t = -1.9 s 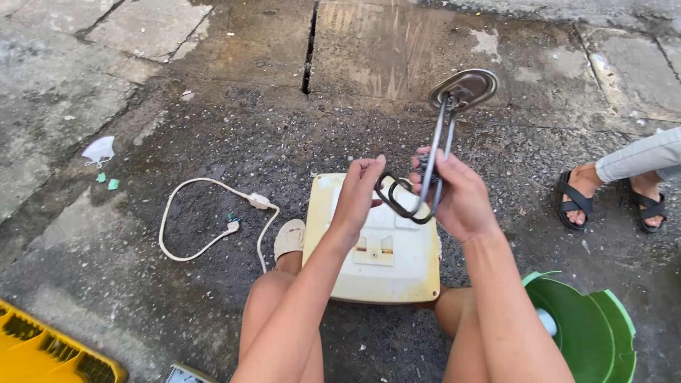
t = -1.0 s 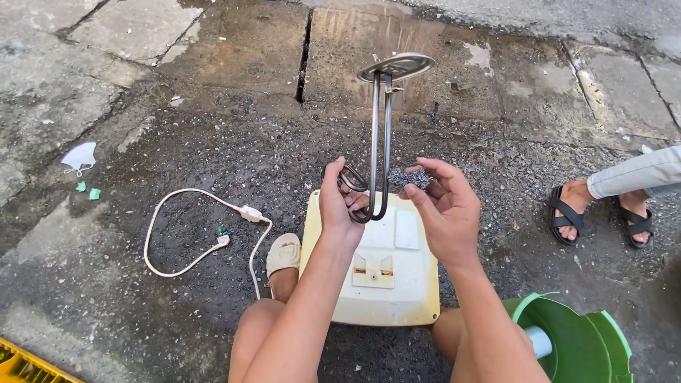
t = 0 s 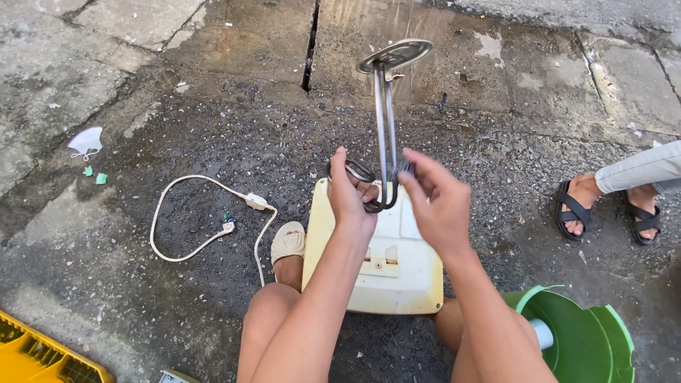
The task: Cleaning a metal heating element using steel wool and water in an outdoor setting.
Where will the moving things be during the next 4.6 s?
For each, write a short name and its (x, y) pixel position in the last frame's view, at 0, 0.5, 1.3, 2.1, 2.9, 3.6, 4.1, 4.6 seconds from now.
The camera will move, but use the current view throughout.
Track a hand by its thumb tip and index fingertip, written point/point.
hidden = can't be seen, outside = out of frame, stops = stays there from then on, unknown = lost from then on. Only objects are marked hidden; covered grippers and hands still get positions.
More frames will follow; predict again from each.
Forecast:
metal heating element: (386, 136) (391, 133) (402, 139) (406, 140) (410, 139) stops
steel wool scrubber: (403, 170) (407, 179) (407, 167) (410, 174) (409, 182) (411, 178) (405, 185) (404, 184)
left hand: (341, 147)/(340, 175) (344, 145)/(341, 171) (358, 152)/(356, 168) (363, 152)/(359, 171) (360, 145)/(351, 167) stops
right hand: (403, 176)/(407, 150) (402, 182)/(404, 163) (407, 169)/(408, 164) (410, 175)/(412, 172) (409, 186)/(410, 180) (412, 184)/(412, 179) (405, 186)/(406, 184) (404, 188)/(404, 185)

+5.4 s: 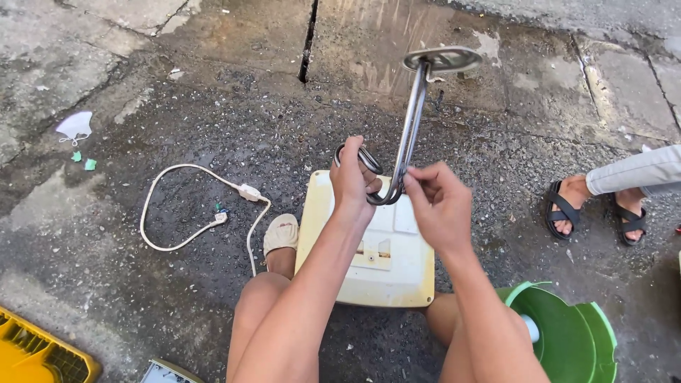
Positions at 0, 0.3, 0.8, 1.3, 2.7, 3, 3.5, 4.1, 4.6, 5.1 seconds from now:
metal heating element: (410, 132) (407, 132) (412, 129) (411, 133) (467, 141) (474, 141) (470, 144) (466, 144) (421, 146) (394, 139)
steel wool scrubber: (408, 173) (411, 156) (412, 163) (411, 161) hidden hidden hidden hidden hidden (416, 168)
right hand: (406, 177)/(405, 174) (410, 163)/(410, 162) (412, 168)/(413, 165) (420, 164)/(419, 157) (464, 142)/(456, 144) (469, 144)/(461, 145) (466, 144)/(458, 147) (464, 145)/(455, 147) (422, 158)/(409, 158) (423, 164)/(413, 132)

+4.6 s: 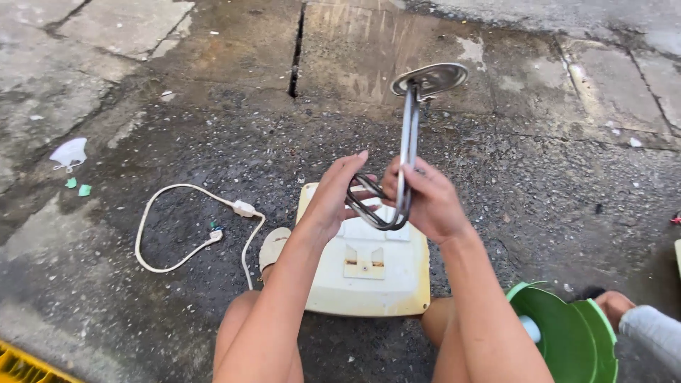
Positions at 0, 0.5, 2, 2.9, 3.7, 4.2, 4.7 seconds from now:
metal heating element: (409, 153) (384, 148) (397, 164) (393, 150) (346, 161) (357, 169) (350, 165)
steel wool scrubber: hidden (405, 174) (412, 135) (394, 184) (410, 173) (399, 173) (391, 177)
left hand: (361, 153)/(358, 163) (353, 165)/(349, 169) (365, 179)/(371, 186) (382, 159)/(384, 149) (334, 136)/(355, 149) (357, 168)/(350, 156) (339, 151)/(339, 162)
right hand: (411, 165)/(398, 165) (411, 170)/(400, 140) (418, 141)/(412, 135) (377, 188)/(382, 169) (418, 176)/(411, 153) (397, 179)/(404, 154) (384, 186)/(393, 165)

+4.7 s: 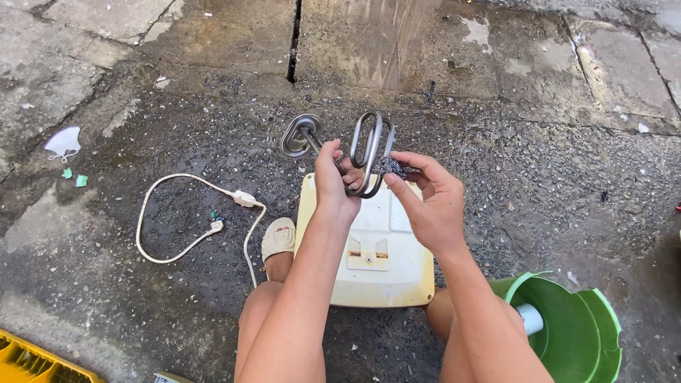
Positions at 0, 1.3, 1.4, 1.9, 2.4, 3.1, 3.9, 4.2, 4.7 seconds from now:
metal heating element: (347, 155) (319, 145) (321, 148) (322, 146) (337, 149) (353, 154) (352, 157) (343, 155) (344, 154)
steel wool scrubber: (390, 168) (375, 169) (391, 153) (380, 175) (429, 150) (405, 157) (411, 157) stops
left hand: (336, 140)/(335, 152) (335, 140)/(318, 132) (337, 143)/(321, 133) (342, 143)/(327, 129) (339, 128)/(344, 108) (346, 136)/(348, 141) (348, 146)/(350, 150) (343, 146)/(344, 149) (344, 144)/(343, 150)
right hand: (384, 177)/(393, 156) (384, 166)/(391, 158) (387, 162)/(392, 155) (383, 173)/(385, 163) (437, 152)/(442, 131) (412, 170)/(414, 143) (418, 162)/(419, 131) (426, 158)/(422, 128) (434, 159)/(420, 135)

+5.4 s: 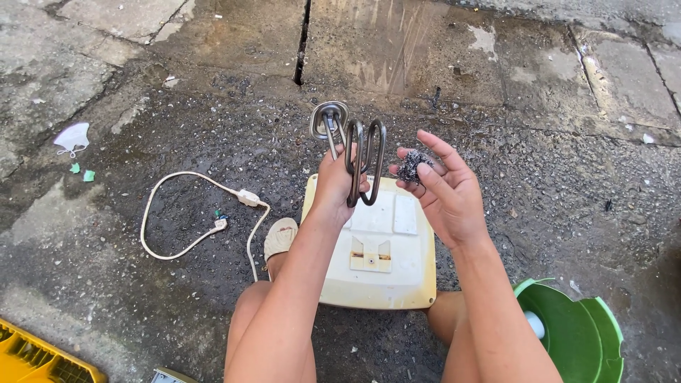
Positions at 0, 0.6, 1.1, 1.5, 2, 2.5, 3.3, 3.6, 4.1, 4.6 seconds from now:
metal heating element: (352, 153) (351, 153) (351, 152) (350, 152) (350, 153) (349, 152) (356, 155) (355, 154) (358, 164) (362, 166)
steel wool scrubber: (416, 167) (413, 165) (410, 169) (412, 172) (419, 164) (417, 166) (391, 180) (385, 183) (387, 174) (384, 177)
left hand: (349, 144)/(349, 151) (350, 141)/(350, 149) (349, 140)/(350, 148) (349, 141)/(350, 148) (352, 143)/(350, 147) (355, 142)/(349, 147) (359, 138)/(351, 151) (336, 139)/(350, 145) (346, 157)/(358, 155) (358, 163)/(363, 166)
right hand: (422, 169)/(424, 134) (409, 177)/(416, 148) (403, 180)/(415, 155) (396, 184)/(415, 166) (402, 176)/(417, 149) (403, 177)/(416, 151) (387, 184)/(392, 165) (380, 179)/(384, 165) (385, 167)/(388, 157) (391, 163)/(391, 156)

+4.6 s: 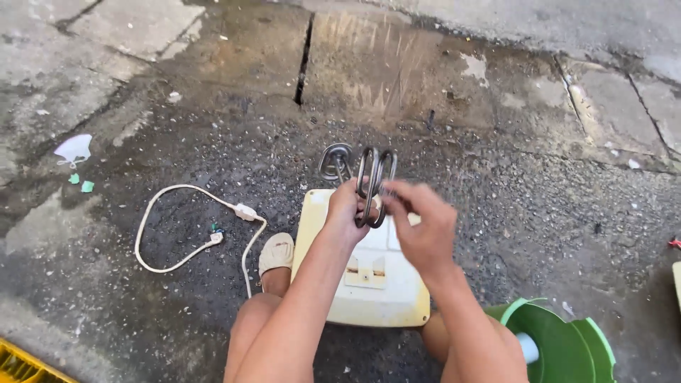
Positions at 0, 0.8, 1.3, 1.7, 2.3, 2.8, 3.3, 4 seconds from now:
metal heating element: (364, 183) (363, 178) (348, 180) (347, 181) (353, 180) (350, 181) (353, 182) (352, 175)
steel wool scrubber: (385, 194) (389, 187) (374, 201) (376, 195) (388, 177) (386, 182) (385, 186) (387, 191)
left hand: (360, 180)/(365, 183) (353, 177)/(365, 173) (340, 177)/(349, 173) (335, 176)/(345, 173) (339, 176)/(349, 172) stops
right hand: (391, 180)/(392, 173) (389, 188)/(390, 179) (373, 195)/(376, 185) (378, 185)/(380, 175) (381, 185)/(384, 176) (377, 189)/(380, 180) (379, 192)/(382, 182) (378, 196)/(382, 185)

